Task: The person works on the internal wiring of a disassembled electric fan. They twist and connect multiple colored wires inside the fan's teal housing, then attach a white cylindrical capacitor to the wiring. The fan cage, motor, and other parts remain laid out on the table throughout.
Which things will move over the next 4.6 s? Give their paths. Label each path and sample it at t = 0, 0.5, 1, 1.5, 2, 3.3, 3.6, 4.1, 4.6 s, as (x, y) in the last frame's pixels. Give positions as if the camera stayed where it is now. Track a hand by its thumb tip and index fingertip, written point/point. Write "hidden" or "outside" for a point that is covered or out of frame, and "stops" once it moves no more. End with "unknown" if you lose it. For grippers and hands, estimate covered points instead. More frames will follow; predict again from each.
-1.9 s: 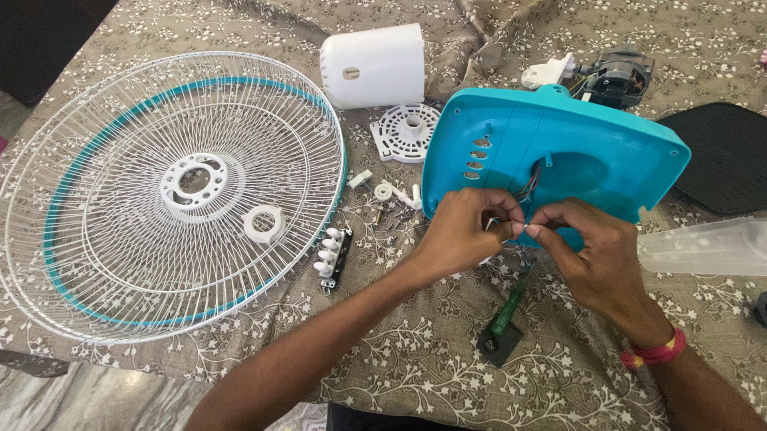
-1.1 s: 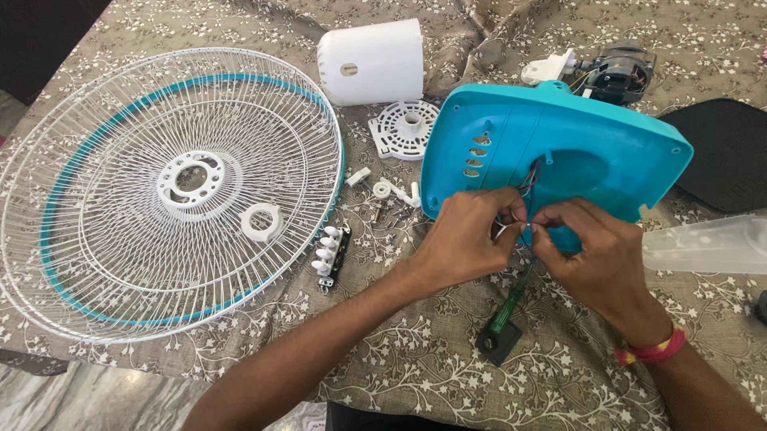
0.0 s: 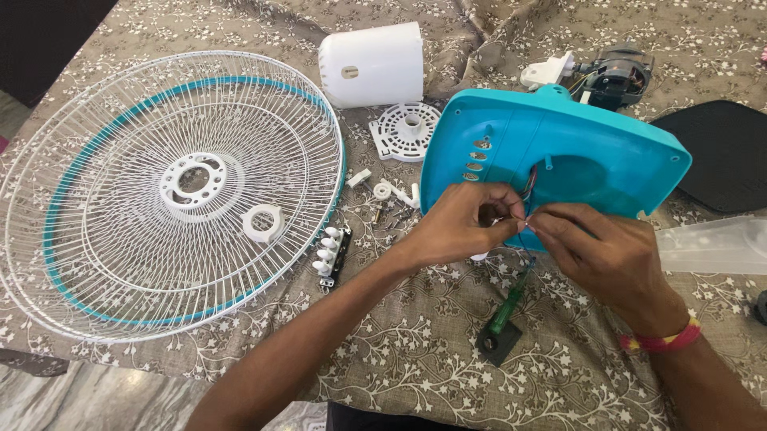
white cylindrical capacitor: (479, 255) hidden hidden hidden hidden hidden hidden hidden (503, 248)
left hand: (519, 227)/(517, 225) (496, 238)/(522, 219) (507, 222)/(512, 214) (510, 219)/(514, 210) (510, 219)/(511, 207) (517, 220)/(518, 211) (515, 225)/(517, 216) (517, 229)/(523, 218) (506, 194)/(508, 192)
right hand: (536, 234)/(538, 223) (539, 231)/(531, 232) (539, 216)/(549, 207) (534, 225)/(527, 228) (543, 218)/(550, 208) (528, 228)/(535, 214) (531, 228)/(536, 224) (542, 212)/(532, 246) (521, 239)/(505, 229)

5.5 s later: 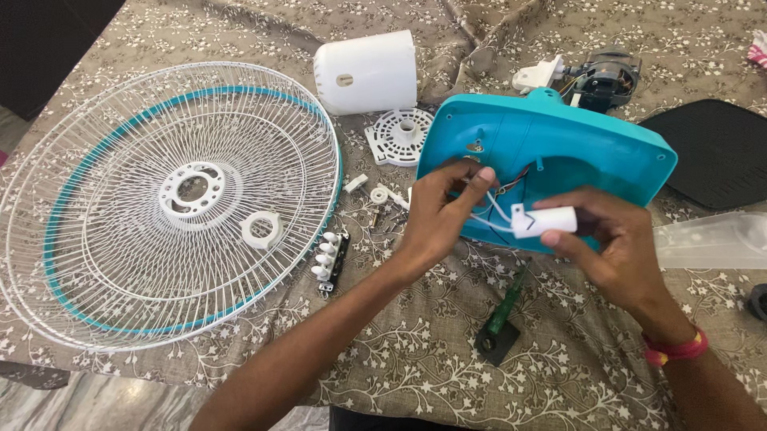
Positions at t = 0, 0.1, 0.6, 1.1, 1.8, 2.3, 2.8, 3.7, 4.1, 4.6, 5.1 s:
white cylindrical capacitor: (545, 220) (557, 212) (551, 219) (568, 221) (551, 200) (566, 180) (561, 179) (533, 167) (510, 153) (516, 160) (505, 156)
left hand: (491, 174)/(492, 185) (501, 183)/(494, 182) (529, 226)/(525, 212) (515, 204)/(522, 213) (527, 228)/(519, 209) (542, 202)/(522, 166) (540, 195)/(529, 171) (516, 185)/(505, 163) (493, 171)/(488, 163) (500, 177)/(497, 175) (486, 167)/(488, 169)
right hand: (546, 235)/(542, 210) (559, 221)/(557, 196) (548, 228)/(556, 203) (569, 218)/(575, 200) (553, 204)/(562, 180) (571, 184)/(592, 168) (566, 187)/(586, 178) (563, 195)/(577, 193) (531, 199)/(534, 179) (515, 224)/(508, 200) (533, 209)/(528, 200)

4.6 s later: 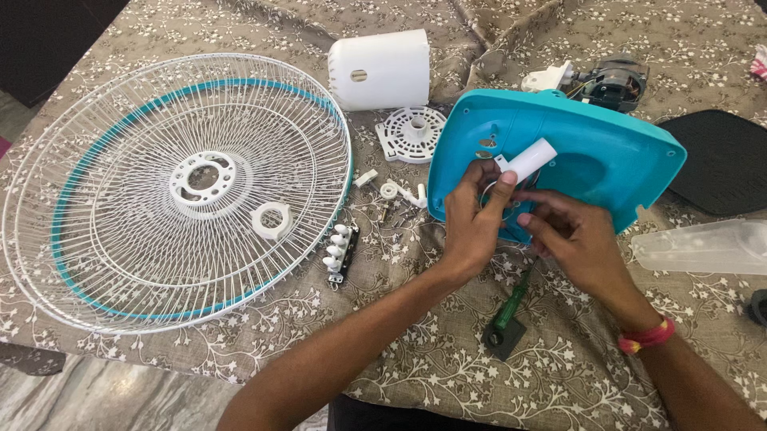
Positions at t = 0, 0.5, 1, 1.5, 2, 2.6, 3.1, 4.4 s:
white cylindrical capacitor: (529, 159) (518, 155) (526, 162) (534, 163) (554, 175) (533, 156) (533, 148) (509, 139)
left hand: (513, 175)/(507, 174) (499, 164)/(500, 168) (510, 178)/(501, 176) (519, 181)/(505, 177) (539, 196)/(527, 181) (518, 172)/(506, 171) (521, 164)/(507, 160) (499, 154)/(494, 153)
right hand: (523, 223)/(517, 199) (544, 208)/(539, 199) (528, 208)/(539, 195) (529, 225)/(528, 189) (527, 236)/(528, 197) (520, 226)/(538, 165) (516, 225)/(546, 180) (530, 221)/(541, 214)

